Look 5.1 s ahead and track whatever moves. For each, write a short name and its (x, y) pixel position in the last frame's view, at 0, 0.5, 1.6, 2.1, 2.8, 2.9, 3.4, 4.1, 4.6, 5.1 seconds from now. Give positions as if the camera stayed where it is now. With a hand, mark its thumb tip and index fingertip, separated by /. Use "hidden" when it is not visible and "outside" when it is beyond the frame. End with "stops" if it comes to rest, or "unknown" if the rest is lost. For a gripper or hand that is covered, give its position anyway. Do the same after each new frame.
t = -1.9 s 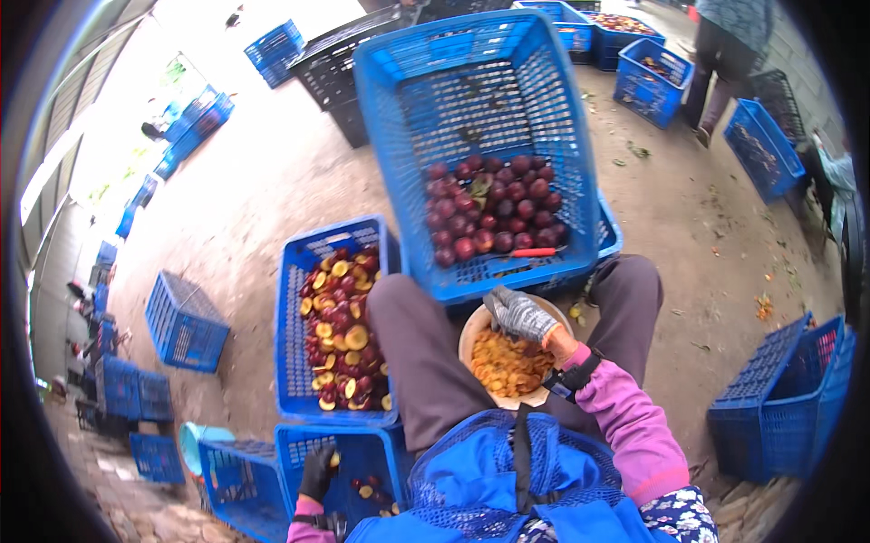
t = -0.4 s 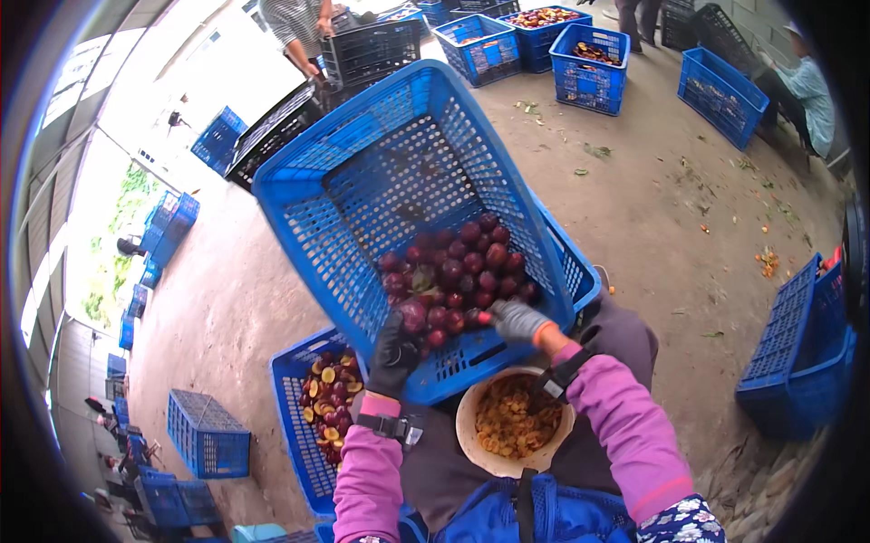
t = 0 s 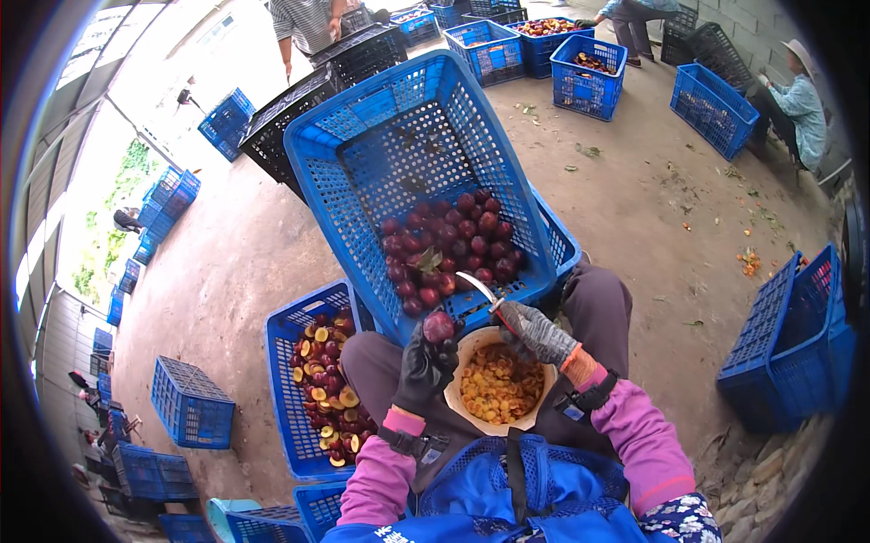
red-handled curved knife: (492, 299) (486, 328) (474, 346) (478, 347) (461, 346) (463, 345) (457, 346) (463, 340) (471, 356) (473, 360)
dark red plum: (438, 327) (469, 349) (461, 352) (468, 354) (454, 351) (456, 350) (448, 349) (451, 345) (446, 346) (461, 348)
left hand: (417, 325)/(440, 319) (469, 354)/(471, 336) (451, 342)/(464, 337) (470, 359)/(456, 337) (459, 352)/(457, 345) (459, 351)/(458, 344) (455, 354)/(438, 330) (456, 348)/(445, 330) (438, 336)/(449, 326) (442, 338)/(459, 330)
right hand: (502, 308)/(497, 316) (486, 346)/(491, 338) (486, 368)/(484, 353) (482, 366)/(485, 354) (464, 363)/(475, 353) (465, 363)/(476, 353) (462, 363)/(470, 355) (467, 366)/(465, 351) (481, 374)/(481, 363) (477, 373)/(488, 365)

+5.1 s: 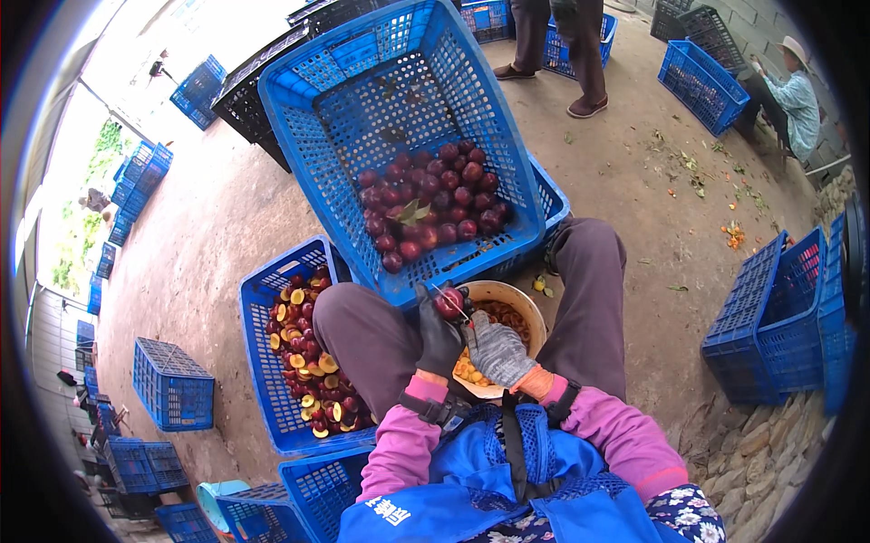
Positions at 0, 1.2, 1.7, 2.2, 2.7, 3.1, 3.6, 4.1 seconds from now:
red-handled curved knife: (464, 315) (453, 308) (453, 306) (456, 302) (461, 296) (467, 285) (466, 236) (477, 238)
dark red plum: (449, 303) (435, 298) (442, 296) (437, 292) (442, 285) (449, 264) (430, 284) hidden
left hand: (429, 292)/(446, 284) (442, 291)/(433, 280) (442, 292)/(426, 277) (443, 287)/(429, 270) (456, 280)/(420, 253) (457, 274)/(437, 218) (428, 282)/(427, 264) (427, 285)/(439, 294)
right hand: (467, 330)/(478, 321) (464, 322)/(470, 312) (460, 323)/(468, 312) (463, 319)/(471, 302) (469, 321)/(470, 307) (486, 311)/(479, 299) (476, 238)/(480, 229) (437, 298)/(442, 290)

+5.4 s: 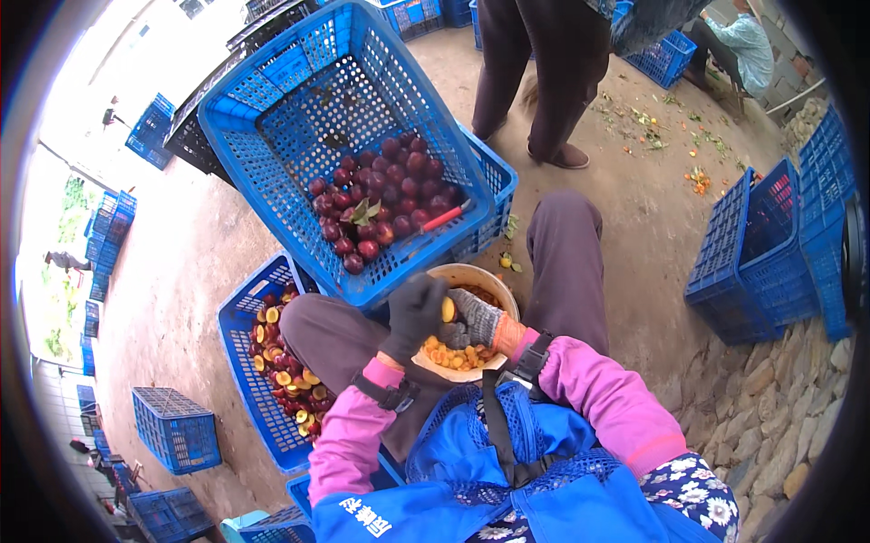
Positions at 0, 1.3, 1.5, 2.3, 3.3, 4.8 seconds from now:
dark red plum: (446, 310) (349, 399) hidden hidden hidden hidden
dark red plum: hidden hidden hidden hidden (420, 278) (387, 284)
green leaf: (363, 212) (363, 212) (363, 212) hidden (399, 271) hidden
left hand: (438, 281)/(439, 295) (359, 402)/(353, 382) (354, 471)/(351, 469) (372, 229)/(364, 222) (417, 298)/(418, 273) (367, 284)/(385, 272)
right hand: (441, 326)/(431, 309) (375, 358)/(379, 350) (418, 292)/(421, 286) (432, 232)/(435, 224) (431, 265)/(426, 261) (431, 231)/(432, 226)

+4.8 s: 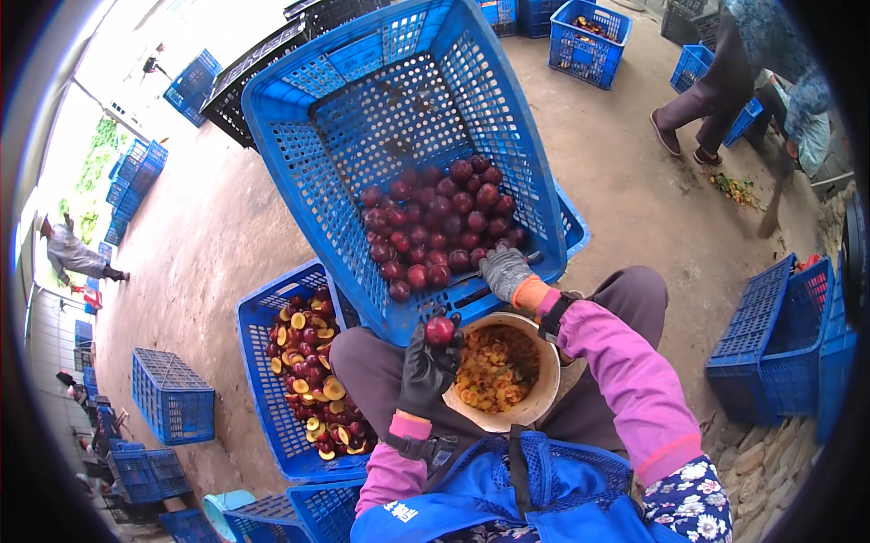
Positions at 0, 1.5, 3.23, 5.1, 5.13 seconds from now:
red-handled curved knife: (483, 276) (488, 326) (508, 322) (484, 338) (485, 338)
dark red plum: (439, 331) (457, 338) (463, 317) (477, 332) (477, 332)
left hand: (418, 329)/(438, 317) (438, 328)/(460, 322) (449, 319)/(451, 305) (463, 326)/(476, 307) (463, 326)/(476, 307)
right hand: (488, 271)/(488, 264) (498, 351)/(493, 334) (510, 352)/(504, 337) (484, 360)/(485, 348) (484, 361)/(484, 348)

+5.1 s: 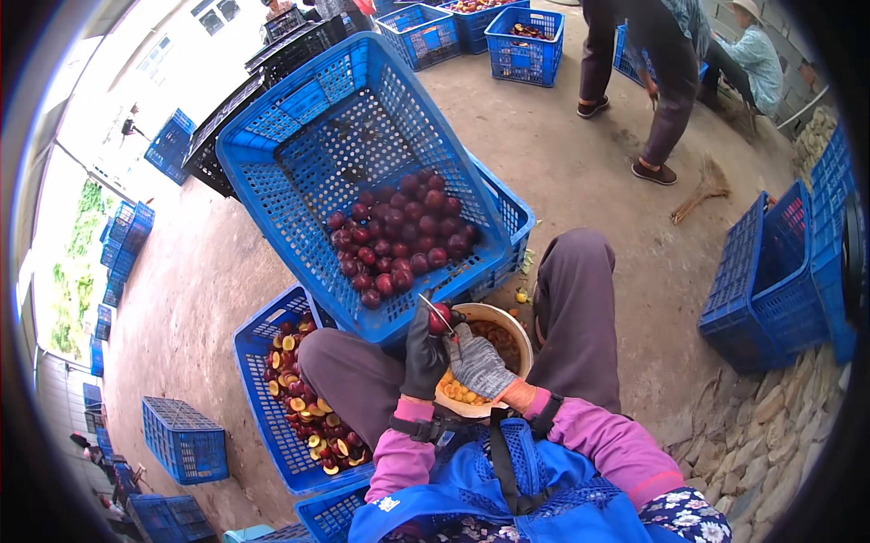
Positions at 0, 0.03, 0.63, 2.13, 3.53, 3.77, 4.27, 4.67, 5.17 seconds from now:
red-handled curved knife: (450, 327) (451, 327) (426, 343) (455, 314) (451, 259) stops
dark red plum: (438, 319) (438, 319) (416, 333) (442, 298) (437, 330) (425, 332) (437, 337) hidden hidden
left hand: (423, 314)/(435, 297) (423, 314)/(435, 297) (405, 326)/(423, 331) (449, 300)/(431, 272) (420, 318)/(442, 318) (405, 317)/(437, 327) (420, 319)/(434, 327) (427, 311)/(440, 323) (425, 305)/(439, 317)
right hand: (455, 350)/(455, 339) (455, 351)/(454, 340) (429, 359)/(434, 350) (463, 344)/(456, 323) (470, 264)/(466, 259) (445, 292)/(439, 274) (444, 331)/(441, 324) (452, 332)/(445, 315) (441, 318)/(440, 305)

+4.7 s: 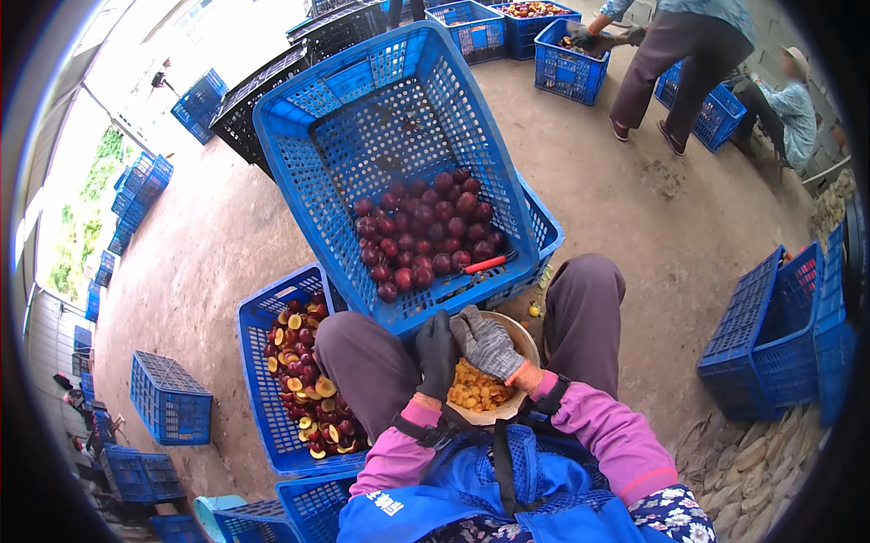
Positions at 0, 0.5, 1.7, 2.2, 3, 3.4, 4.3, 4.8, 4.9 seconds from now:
dark red plum: hidden hidden hidden hidden (401, 339) (241, 449) hidden hidden hidden
cut plum half: hidden hidden hidden hidden (470, 328) (316, 391) hidden hidden hidden
left hand: (442, 312)/(453, 326) (440, 305)/(452, 320) (450, 305)/(454, 317) (465, 314)/(463, 323) (388, 325)/(405, 318) (228, 443)/(237, 429) (294, 319)/(282, 299) (332, 244)/(324, 244) (332, 243)/(326, 244)
right hand: (463, 336)/(459, 318) (453, 320)/(453, 307) (460, 326)/(458, 317) (463, 320)/(454, 330) (473, 306)/(463, 319) (331, 349)/(325, 338) (521, 218)/(529, 207) (514, 187)/(527, 183) (512, 180)/(524, 177)

